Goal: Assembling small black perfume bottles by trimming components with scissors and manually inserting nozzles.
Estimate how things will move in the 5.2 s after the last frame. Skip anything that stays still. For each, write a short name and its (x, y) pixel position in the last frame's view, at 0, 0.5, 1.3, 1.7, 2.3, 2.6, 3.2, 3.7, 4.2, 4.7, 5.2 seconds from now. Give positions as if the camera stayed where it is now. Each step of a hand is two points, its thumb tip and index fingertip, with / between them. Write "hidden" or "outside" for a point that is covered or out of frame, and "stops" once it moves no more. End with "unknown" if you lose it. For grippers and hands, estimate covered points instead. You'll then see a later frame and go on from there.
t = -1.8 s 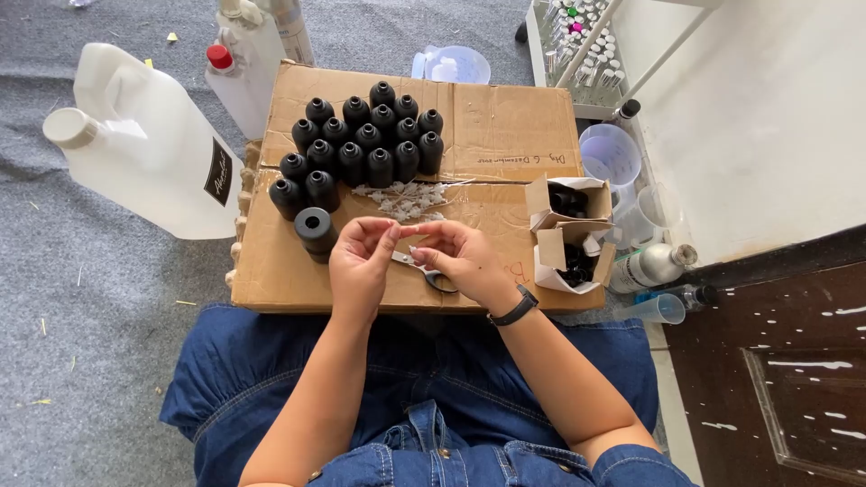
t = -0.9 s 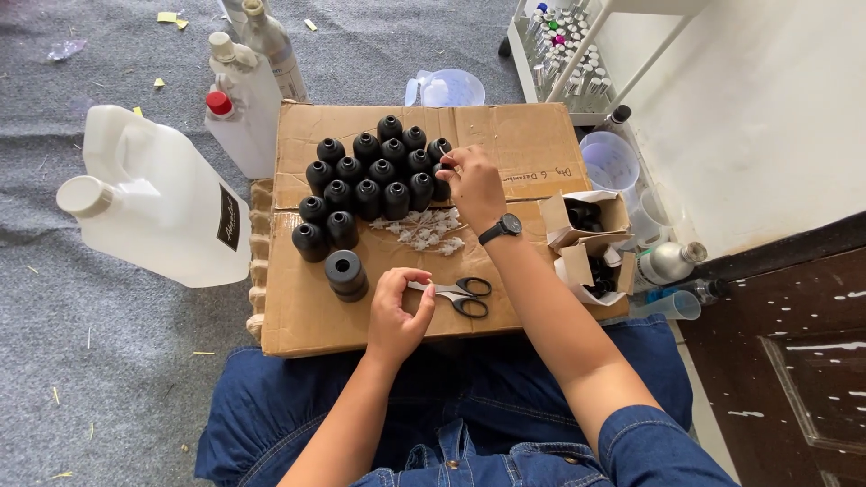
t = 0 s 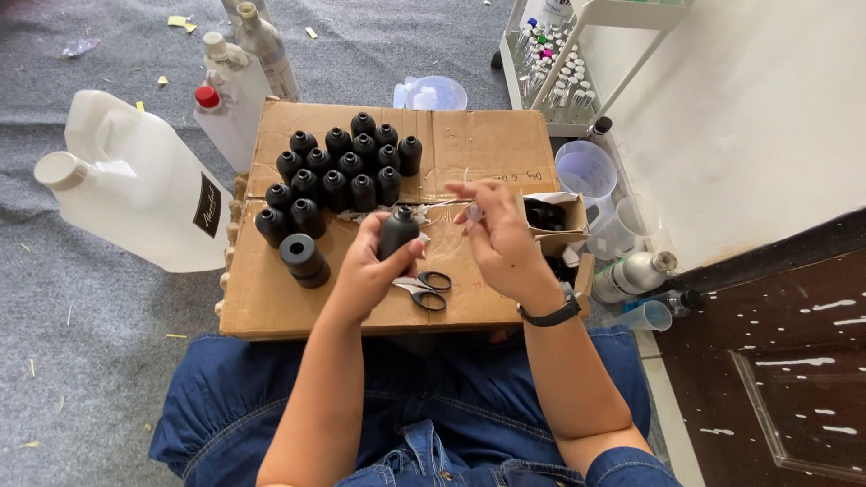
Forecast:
small black perfume bottle: (398, 234) (393, 239) (403, 253) (403, 265) (399, 274) (401, 277) (400, 269) (398, 281) stops
white spray nozzle with dip tube: (474, 212) (487, 208) (439, 231) (433, 242) (426, 250) (428, 254) (424, 248) (426, 260) (428, 258) stops
left hand: (418, 243)/(402, 222) (423, 250)/(396, 216) (417, 253)/(406, 235) (412, 250)/(410, 244) (402, 253)/(407, 253) (402, 253)/(410, 256) (413, 259)/(408, 262) (402, 260)/(407, 266) (411, 263)/(408, 268) (406, 254)/(418, 261) (412, 263)/(412, 269)
right hand: (476, 224)/(450, 180) (484, 211)/(483, 192) (438, 231)/(436, 221) (436, 242)/(435, 235) (434, 249)/(434, 244) (430, 252)/(429, 245) (427, 245)/(422, 243) (429, 261)/(424, 253) (428, 254)/(424, 256) (442, 258)/(435, 248) (434, 259)/(432, 254)

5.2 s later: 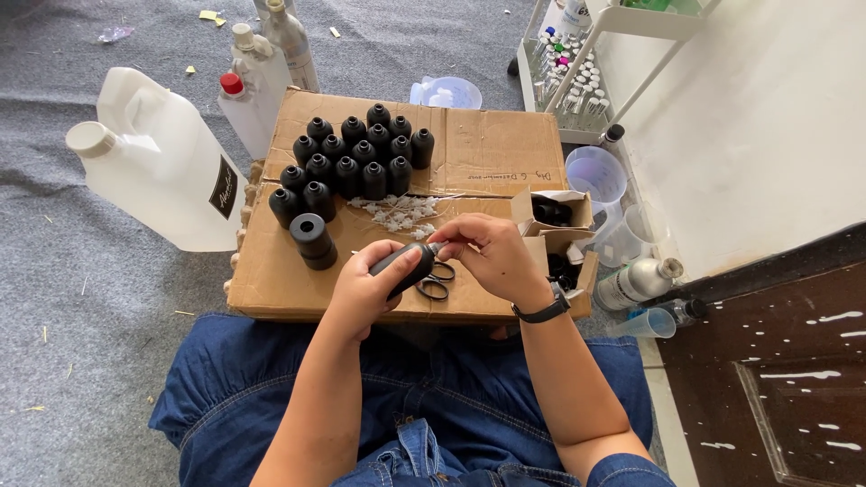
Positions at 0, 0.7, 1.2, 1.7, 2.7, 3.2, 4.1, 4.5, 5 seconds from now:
small black perfume bottle: (405, 268) (412, 259) (412, 260) (415, 261) (424, 258) (424, 262) (411, 264) (415, 264) (420, 262)
white spray nozzle with dip tube: (436, 249) (440, 235) (443, 236) (446, 235) (458, 237) stops
left hand: (415, 250)/(414, 257) (404, 250)/(410, 235) (411, 264)/(408, 248) (418, 264)/(413, 245) (426, 270)/(423, 245) (428, 273)/(422, 250) (413, 258)/(413, 256) (420, 265)/(414, 257) (436, 271)/(417, 251)
right hand: (437, 248)/(436, 242) (447, 238)/(438, 223) (446, 236)/(441, 227) (450, 234)/(445, 232) (461, 239)/(453, 228) (458, 242)/(455, 237) (457, 248)/(449, 231) (458, 240)/(451, 239) (453, 235)/(451, 254)

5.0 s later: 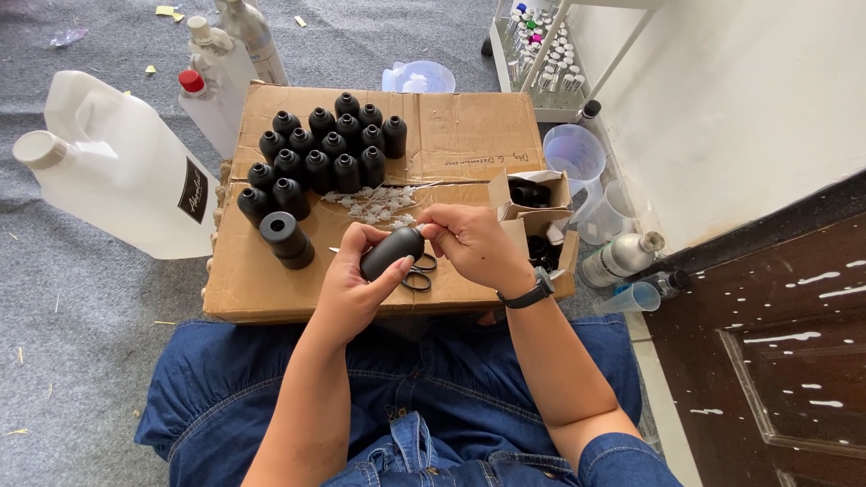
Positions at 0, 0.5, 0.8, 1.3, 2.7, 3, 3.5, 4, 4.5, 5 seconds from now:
small black perfume bottle: (392, 253) (396, 249) (390, 248) (392, 249) (392, 255) (395, 255) (395, 250) (378, 233) (383, 239) (388, 242)
white spray nozzle with dip tube: (424, 230) (426, 226) (423, 222) (423, 223) (424, 231) (425, 231) (428, 226) (389, 197) (393, 202) (400, 206)
left hand: (409, 261)/(389, 242) (412, 263)/(392, 233) (387, 242)/(393, 238) (396, 243)/(394, 242) (402, 258)/(394, 241) (408, 262)/(393, 241) (411, 262)/(392, 230) (390, 239)/(368, 217) (394, 244)/(372, 223) (398, 247)/(378, 226)
right hand: (422, 223)/(422, 243) (429, 213)/(432, 246) (427, 231)/(421, 209) (427, 222)/(418, 216) (421, 233)/(418, 228) (425, 231)/(419, 226) (428, 232)/(425, 217) (550, 239)/(548, 237) (532, 231)/(531, 236) (528, 240)/(521, 230)

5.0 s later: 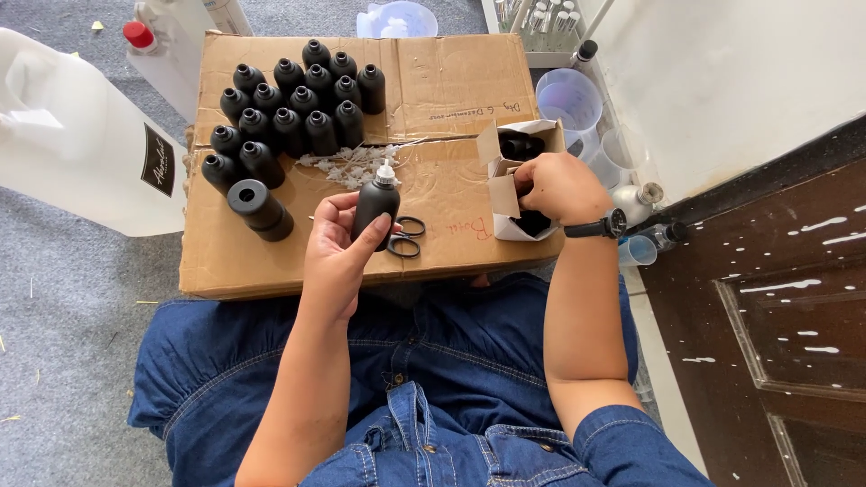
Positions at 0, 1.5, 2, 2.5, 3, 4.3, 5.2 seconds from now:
small black perfume bottle: (375, 214) (365, 218) (354, 215) (349, 223) (335, 236) (334, 205) (350, 208)
white spray nozzle with dip tube: (386, 173) (390, 190) (378, 190) hidden hidden hidden hidden
glossy black nozzle collar: hidden hidden (396, 191) (388, 214) (366, 232) (357, 218) (370, 214)
left hand: (386, 218)/(363, 196) (388, 221)/(366, 186) (374, 204)/(354, 188) (376, 217)/(360, 199) (364, 241)/(343, 213) (378, 224)/(320, 186) (359, 209)/(341, 194)
right hand: (526, 203)/(517, 193) (396, 187)/(383, 180) (392, 192)/(381, 188) (391, 212)/(381, 215) (377, 251)/(381, 251) (376, 227)/(369, 221) (370, 212)/(364, 207)

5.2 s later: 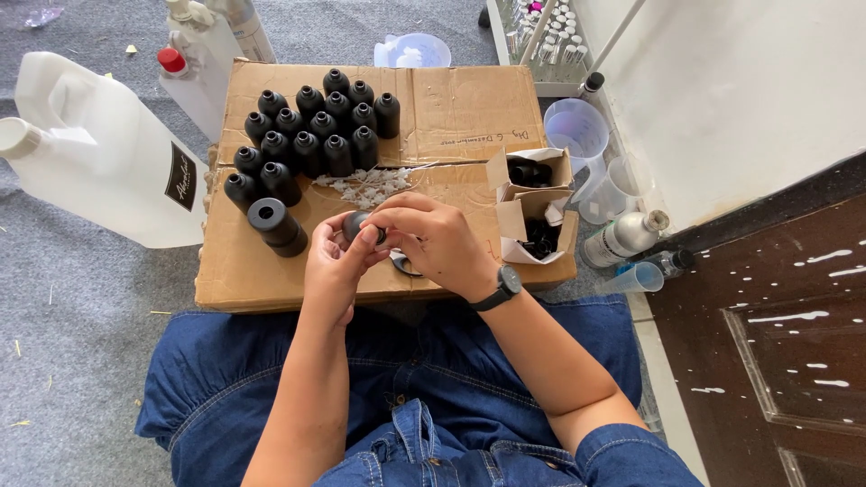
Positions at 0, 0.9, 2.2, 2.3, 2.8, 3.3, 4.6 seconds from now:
small black perfume bottle: (360, 227) (367, 237) (349, 235) (341, 233) (247, 230) (269, 230) (375, 240)
glossy black nozzle collar: (380, 234) (386, 231) (387, 211) (373, 203) (260, 193) (292, 195) (406, 218)
black cylindrical pressing tool: (277, 226) (277, 226) (277, 226) (277, 226) (299, 224) (322, 223) (457, 188)
left hand: (369, 228)/(351, 214) (377, 231)/(365, 222) (346, 221)/(352, 225) (327, 216)/(341, 224) (209, 231)/(239, 222) (243, 230)/(259, 207) (391, 246)/(369, 225)
right hand: (380, 232)/(374, 228) (375, 241)/(377, 226) (378, 232)/(377, 194) (372, 239)/(373, 170) (298, 259)/(268, 208) (317, 248)/(310, 186) (458, 188)/(478, 126)

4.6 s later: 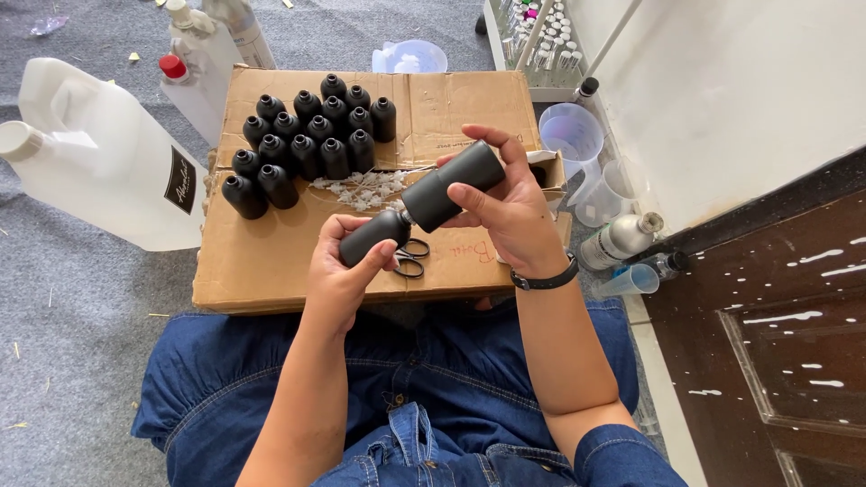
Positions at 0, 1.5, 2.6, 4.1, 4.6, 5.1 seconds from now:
small black perfume bottle: (374, 238) (403, 255) (405, 260) (411, 262) (406, 255) (413, 251)
black cylindrical pressing tool: (453, 185) (472, 202) (459, 200) (463, 201) (467, 203) (463, 190)
left hand: (389, 244)/(368, 224) (411, 243)/(412, 244) (417, 250)/(414, 251) (426, 256)/(421, 254) (419, 245)/(415, 243) (439, 254)/(417, 238)
right hand: (454, 187)/(474, 126) (472, 177)/(486, 167) (458, 172)/(464, 171) (455, 176)/(482, 158) (474, 174)/(473, 174) (461, 163)/(472, 158)

